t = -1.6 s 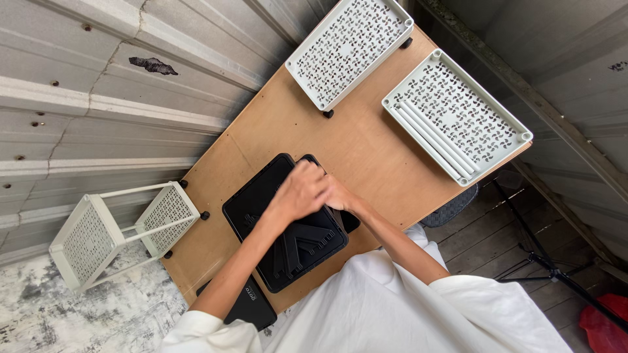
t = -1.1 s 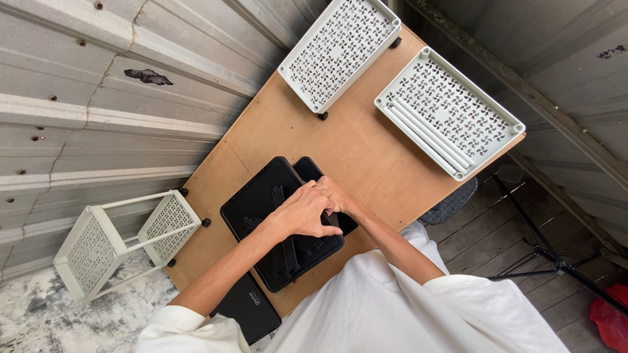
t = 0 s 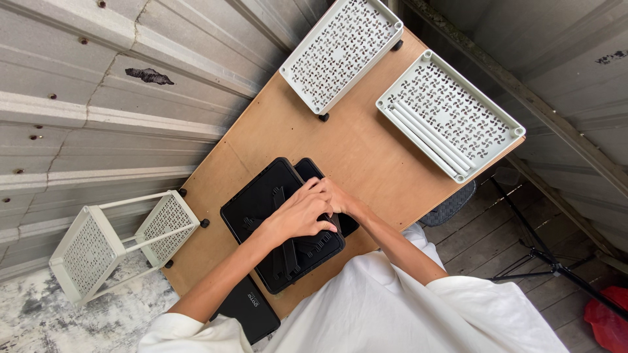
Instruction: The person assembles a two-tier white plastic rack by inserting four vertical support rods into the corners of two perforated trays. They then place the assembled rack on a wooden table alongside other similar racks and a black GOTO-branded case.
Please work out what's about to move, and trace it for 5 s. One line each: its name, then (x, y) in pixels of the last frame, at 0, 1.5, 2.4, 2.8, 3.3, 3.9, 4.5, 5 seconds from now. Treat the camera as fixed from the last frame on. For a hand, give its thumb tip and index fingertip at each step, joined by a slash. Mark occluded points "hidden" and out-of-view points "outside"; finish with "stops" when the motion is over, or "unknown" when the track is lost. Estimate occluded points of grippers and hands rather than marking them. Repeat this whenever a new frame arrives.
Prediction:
left hand: (333, 232)/(325, 214) (284, 175)/(276, 169) (356, 254)/(340, 221) (352, 252)/(340, 224) (355, 249)/(344, 221) (316, 175)/(304, 183) stops
right hand: (316, 205)/(319, 201) (327, 206)/(323, 192) (343, 217)/(341, 220) (344, 217)/(343, 220) (344, 219)/(343, 223) (315, 207)/(314, 197) (308, 205)/(326, 201) (309, 206)/(324, 205)

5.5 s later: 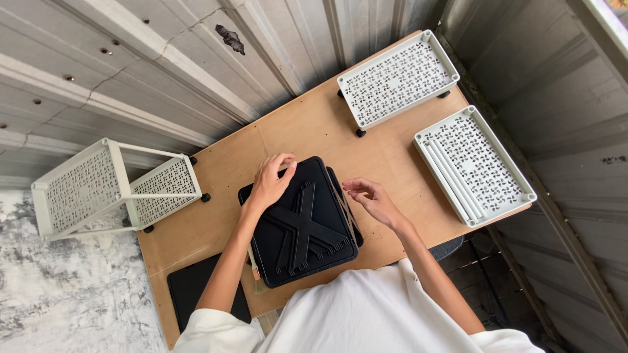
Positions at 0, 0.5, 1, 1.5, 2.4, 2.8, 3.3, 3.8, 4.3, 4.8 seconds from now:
left hand: (296, 163)/(294, 159) (343, 172)/(332, 175) (341, 173)/(332, 176) (345, 174)/(334, 178) (339, 179)/(333, 178) (338, 177)/(332, 176) (338, 176)/(333, 176) (334, 167)/(329, 158) (305, 163)/(308, 169) (308, 166)/(319, 169)
right hand: (354, 195)/(343, 188) (335, 177)/(325, 186) (338, 172)/(327, 180) (339, 175)/(327, 176) (339, 173)/(329, 183) (340, 175)/(329, 179) (340, 176)/(332, 175) (340, 173)/(332, 186) (316, 156)/(320, 158) (308, 152)/(315, 163)

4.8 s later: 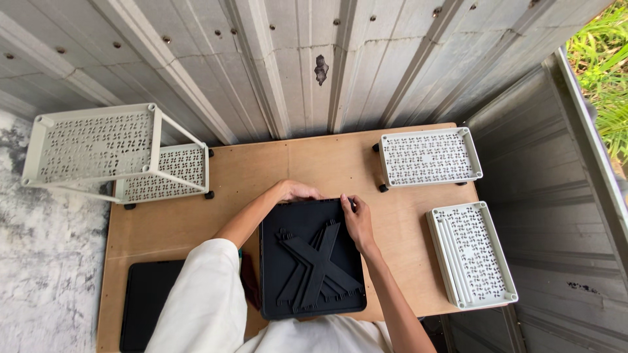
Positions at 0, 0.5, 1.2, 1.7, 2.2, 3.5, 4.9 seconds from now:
left hand: (323, 203)/(330, 209) (331, 206)/(331, 213) (299, 209)/(287, 217) (304, 208)/(307, 214) (308, 210)/(308, 216) (289, 231)/(295, 226) (294, 232)/(299, 228)
right hand: (342, 195)/(342, 206) (342, 196)/(342, 209) (314, 198)/(316, 194) (288, 201)/(301, 211) (289, 202)/(302, 211) (257, 207)/(269, 208) (273, 189)/(284, 194)

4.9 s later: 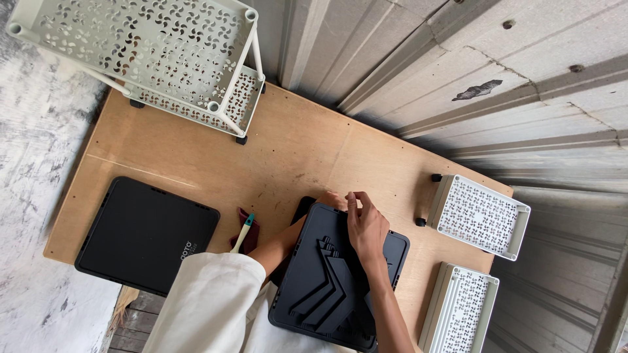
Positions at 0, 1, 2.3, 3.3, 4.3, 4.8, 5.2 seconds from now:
left hand: (329, 231)/(331, 225) (330, 231)/(331, 225) (331, 230)/(331, 224) (342, 226)/(340, 220) (340, 228)/(336, 222) (339, 223)/(335, 217) (310, 203)/(312, 196)
right hand: (350, 193)/(352, 200) (304, 213)/(328, 212) (345, 209)/(351, 222) (312, 227)/(325, 209) (356, 214)/(357, 199) (402, 270)/(387, 264) (407, 289)/(391, 284)

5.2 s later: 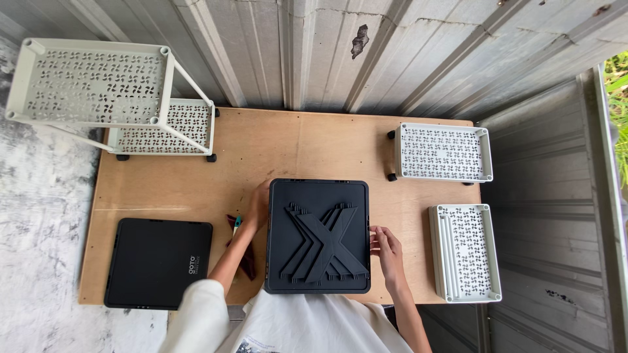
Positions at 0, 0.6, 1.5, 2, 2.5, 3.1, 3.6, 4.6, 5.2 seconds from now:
black square tray with stacked X-braces: (319, 235) (323, 241) (319, 242) (318, 239) (322, 241) (346, 234) (410, 244) (411, 248) (391, 251)
black rack base with upright X-braces: (310, 233) (310, 233) (310, 233) (310, 233) (310, 233) (310, 233) (310, 233) (300, 229) (291, 225)
black X-shaped brace: hidden hidden hidden hidden hidden hidden (356, 250) (356, 250) (340, 239)
left hand: (277, 186)/(283, 183) (265, 233)/(271, 217) (272, 229)/(273, 214) (270, 227)/(272, 214) (273, 228)/(277, 213) (296, 222)/(297, 206) (355, 237)/(365, 220) (316, 234)/(315, 211) (305, 234)/(304, 214)
right hand: (378, 228)/(366, 231) (374, 245)/(366, 249) (371, 248)/(360, 249) (357, 278)/(365, 261) (360, 277)/(365, 264) (374, 266)/(384, 259) (462, 275)/(451, 268) (457, 280)/(445, 270) (431, 274)/(421, 266)

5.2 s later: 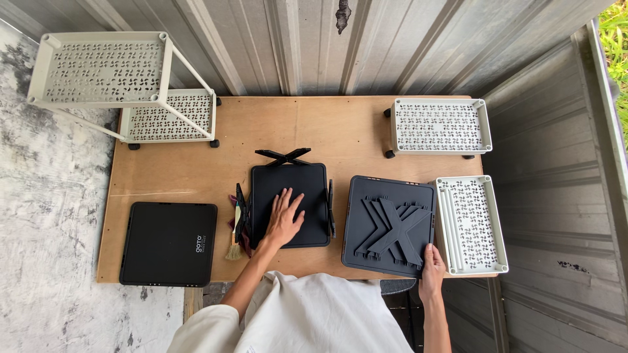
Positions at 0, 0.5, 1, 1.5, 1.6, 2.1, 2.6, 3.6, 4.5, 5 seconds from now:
black square tray with stacked X-braces: (390, 227) (381, 226) (378, 227) (377, 225) (376, 225) stops
black X-shaped brace: (332, 209) (331, 210) (329, 211) (327, 208) (327, 209) (328, 208) (328, 208) (341, 194) (345, 217) (346, 219)
left hand: (302, 213)/(301, 193) (308, 235)/(308, 218) (311, 233)/(309, 213) (311, 211)/(309, 186) (311, 210)/(309, 184) (313, 208)/(309, 183) (322, 211)/(315, 185) (320, 212)/(311, 184) (316, 260)/(317, 241) (308, 253)/(303, 242)
right hand: (431, 246)/(422, 241) (421, 239)/(414, 238) (415, 241)/(421, 242) (415, 236)/(421, 244) (415, 237)/(421, 242) (346, 196)/(335, 194) (325, 204)/(329, 197) (340, 181)/(333, 180) (351, 211)/(345, 204) (350, 211)/(345, 209)

